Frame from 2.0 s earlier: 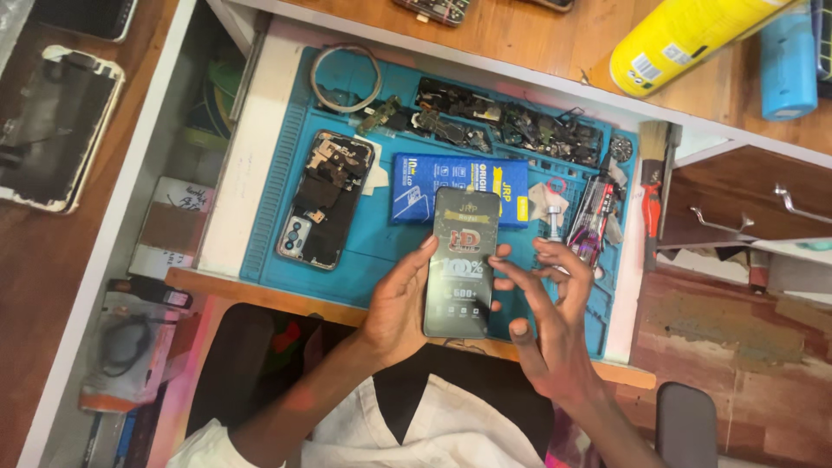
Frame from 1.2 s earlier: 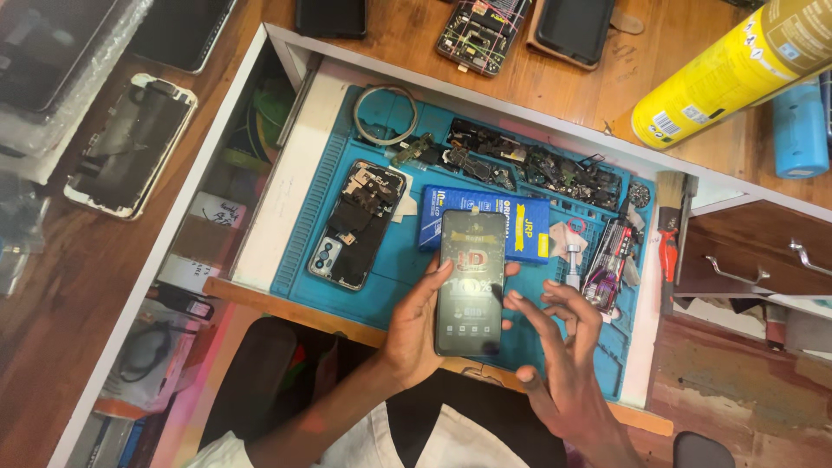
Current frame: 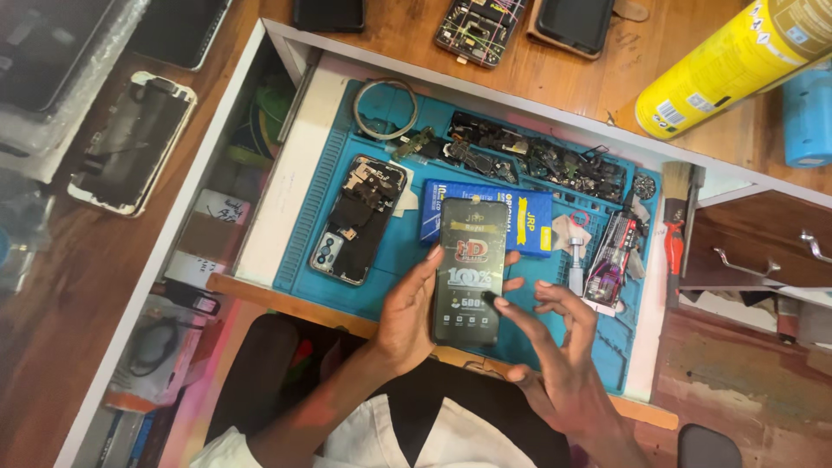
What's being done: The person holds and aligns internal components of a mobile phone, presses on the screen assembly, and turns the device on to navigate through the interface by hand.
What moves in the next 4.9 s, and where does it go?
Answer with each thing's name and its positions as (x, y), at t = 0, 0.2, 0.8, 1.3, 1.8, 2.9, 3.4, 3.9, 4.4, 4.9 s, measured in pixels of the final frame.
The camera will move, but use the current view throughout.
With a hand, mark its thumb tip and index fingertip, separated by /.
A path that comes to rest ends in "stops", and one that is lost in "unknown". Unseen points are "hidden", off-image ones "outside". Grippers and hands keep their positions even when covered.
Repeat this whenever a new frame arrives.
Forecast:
black smartphone with printed screen film: (468, 272) (468, 273) (469, 275) (474, 280) (484, 287) (478, 290) stops
left hand: (434, 248)/(490, 234) (434, 249)/(490, 237) (436, 253)/(486, 236) (442, 255)/(491, 240) (456, 268)/(498, 242) (447, 260)/(498, 246) (441, 257)/(491, 239) (454, 269)/(491, 241) (455, 269)/(493, 246) (448, 265)/(490, 239)
right hand: (510, 369)/(504, 306) (512, 361)/(502, 309) (512, 361)/(505, 303) (514, 361)/(513, 299) (493, 363)/(494, 305) (525, 383)/(509, 322) (515, 391)/(494, 330) (489, 377)/(471, 331) (492, 394)/(469, 332) (528, 387)/(504, 318)

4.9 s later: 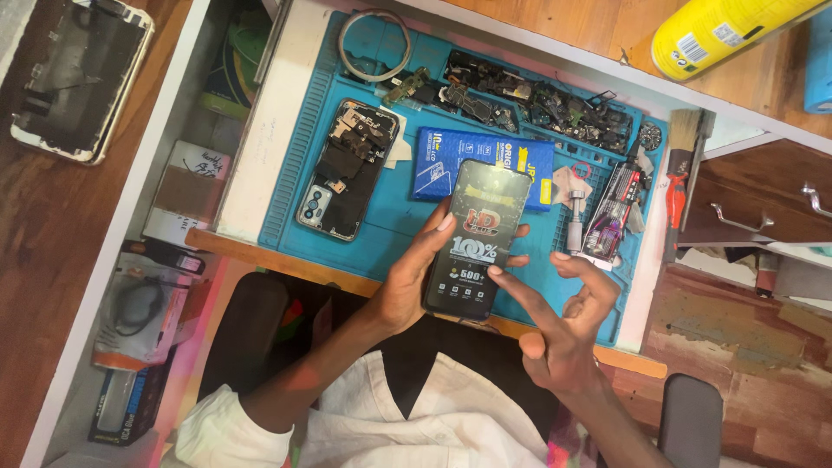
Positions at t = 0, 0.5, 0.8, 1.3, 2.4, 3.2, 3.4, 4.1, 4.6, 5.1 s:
black smartphone with printed screen film: (476, 241) (476, 241) (483, 245) (487, 247) (491, 250) (486, 244) stops
left hand: (445, 217)/(490, 189) (445, 214)/(493, 190) (459, 277)/(495, 192) (457, 285)/(496, 191) (463, 293)/(499, 197) (456, 282)/(495, 189) (460, 284)/(495, 190) (460, 272)/(490, 187) (460, 269)/(490, 188) (463, 252)/(493, 191)
right hand: (527, 343)/(502, 274) (536, 339)/(512, 268) (546, 330)/(527, 264) (555, 310)/(539, 261) (546, 330)/(519, 266) (549, 324)/(520, 276) (543, 348)/(511, 279) (553, 356)/(510, 283) (556, 322)/(521, 278) (552, 303)/(527, 265)

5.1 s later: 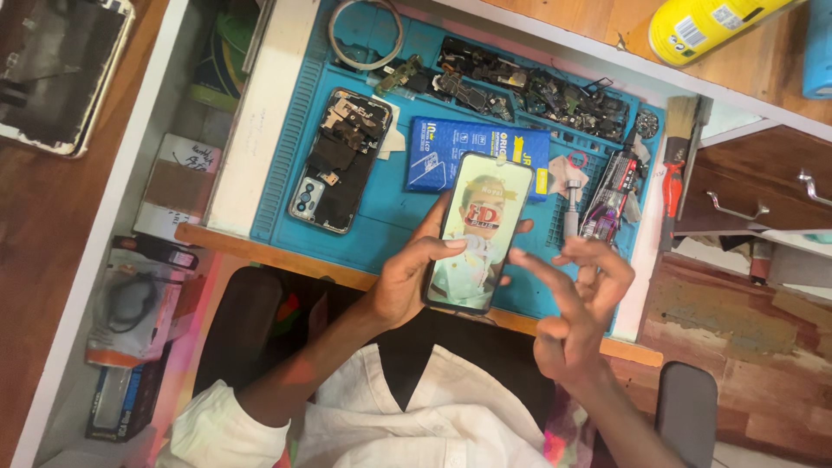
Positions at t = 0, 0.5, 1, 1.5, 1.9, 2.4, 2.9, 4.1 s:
left hand: (457, 245)/(488, 182) (463, 230)/(502, 194) (462, 225)/(506, 193) (456, 223)/(501, 192) (454, 220)/(501, 190) (445, 213)/(499, 190) (442, 212)/(495, 189) (453, 220)/(499, 194)
right hand: (549, 295)/(523, 257) (549, 262)/(545, 194) (567, 282)/(557, 209) (534, 292)/(534, 218) (541, 290)/(538, 221) (526, 351)/(496, 279) (523, 347)/(495, 275) (547, 278)/(547, 223)

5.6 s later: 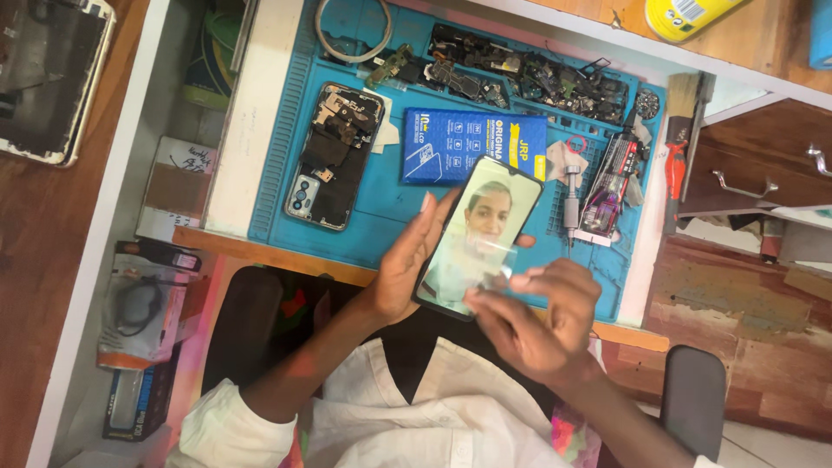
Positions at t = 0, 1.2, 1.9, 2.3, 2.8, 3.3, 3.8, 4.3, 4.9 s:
left hand: (426, 198)/(494, 188) (464, 261)/(489, 196) (461, 263)/(497, 195) (457, 263)/(490, 191) (455, 275)/(496, 195) (455, 278)/(497, 200) (456, 277)/(496, 197) (456, 276)/(499, 200) (464, 260)/(495, 198)
right hand: (470, 295)/(479, 298) (565, 297)/(538, 223) (565, 292)/(544, 216) (585, 325)/(532, 259) (563, 306)/(520, 241) (565, 307)/(521, 252) (547, 310)/(512, 250) (539, 321)/(511, 255) (564, 289)/(526, 242)

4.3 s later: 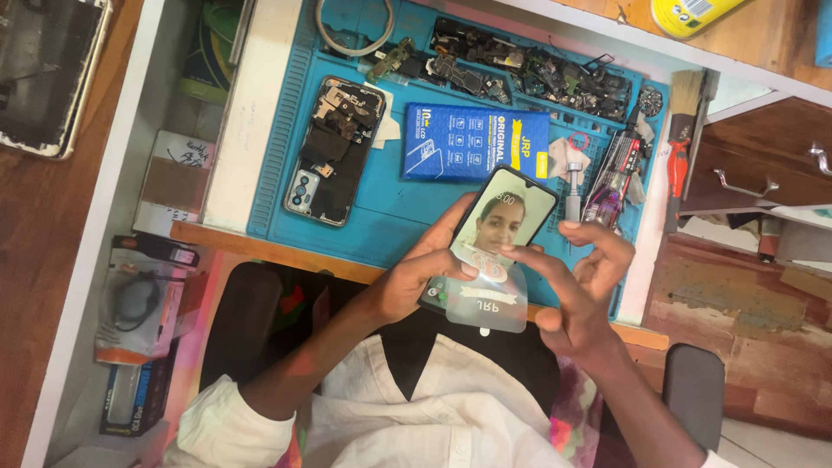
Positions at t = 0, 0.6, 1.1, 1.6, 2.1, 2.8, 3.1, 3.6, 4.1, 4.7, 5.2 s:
black smartphone with printed screen film: (487, 244) (486, 244) (486, 242) (483, 238) (483, 241) (483, 247) (484, 249) (488, 261) (488, 261) (463, 216) (465, 220)
left hand: (460, 273)/(503, 196) (468, 257)/(500, 194) (470, 254)/(501, 192) (440, 198)/(507, 189) (439, 198)/(500, 188) (433, 202)/(503, 204) (442, 203)/(510, 210) (441, 203)/(517, 215) (435, 201)/(520, 212) (403, 175)/(480, 164) (406, 180)/(480, 166)
right hand: (543, 319)/(514, 252) (567, 286)/(530, 239) (560, 296)/(528, 238) (561, 307)/(542, 248) (537, 312)/(519, 238) (484, 293)/(475, 241) (514, 271)/(506, 213) (509, 322)/(490, 245) (572, 257)/(566, 196) (482, 386)/(456, 311) (528, 313)/(500, 254)

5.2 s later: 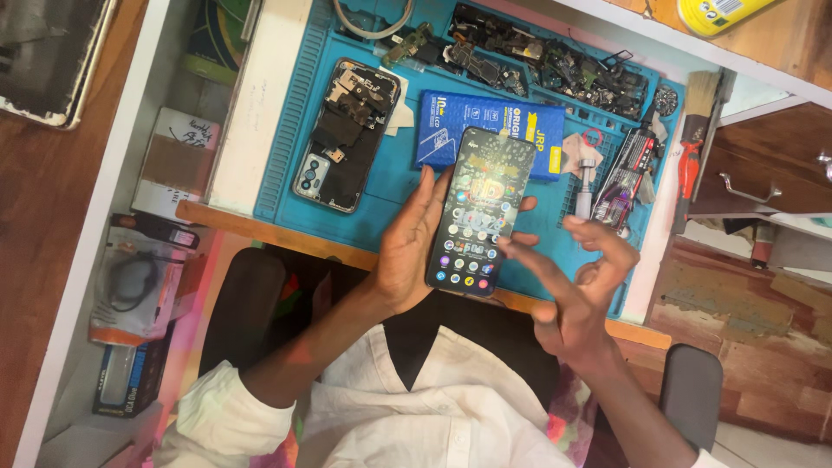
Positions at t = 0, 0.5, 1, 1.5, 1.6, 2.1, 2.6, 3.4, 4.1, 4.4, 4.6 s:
black smartphone with printed screen film: (480, 212) (480, 213) (482, 213) (483, 215) (483, 214) (486, 217) (488, 219) (494, 239) (491, 235) (494, 242) (497, 253)
right hand: (541, 309)/(512, 248) (517, 320)/(496, 255) (485, 354)/(470, 282) (465, 353)/(450, 286) (466, 352)/(451, 285) (464, 354)/(452, 286) (485, 345)/(472, 275) (483, 352)/(471, 273) (495, 332)/(486, 263) (499, 307)/(495, 261) (504, 271)/(520, 243)

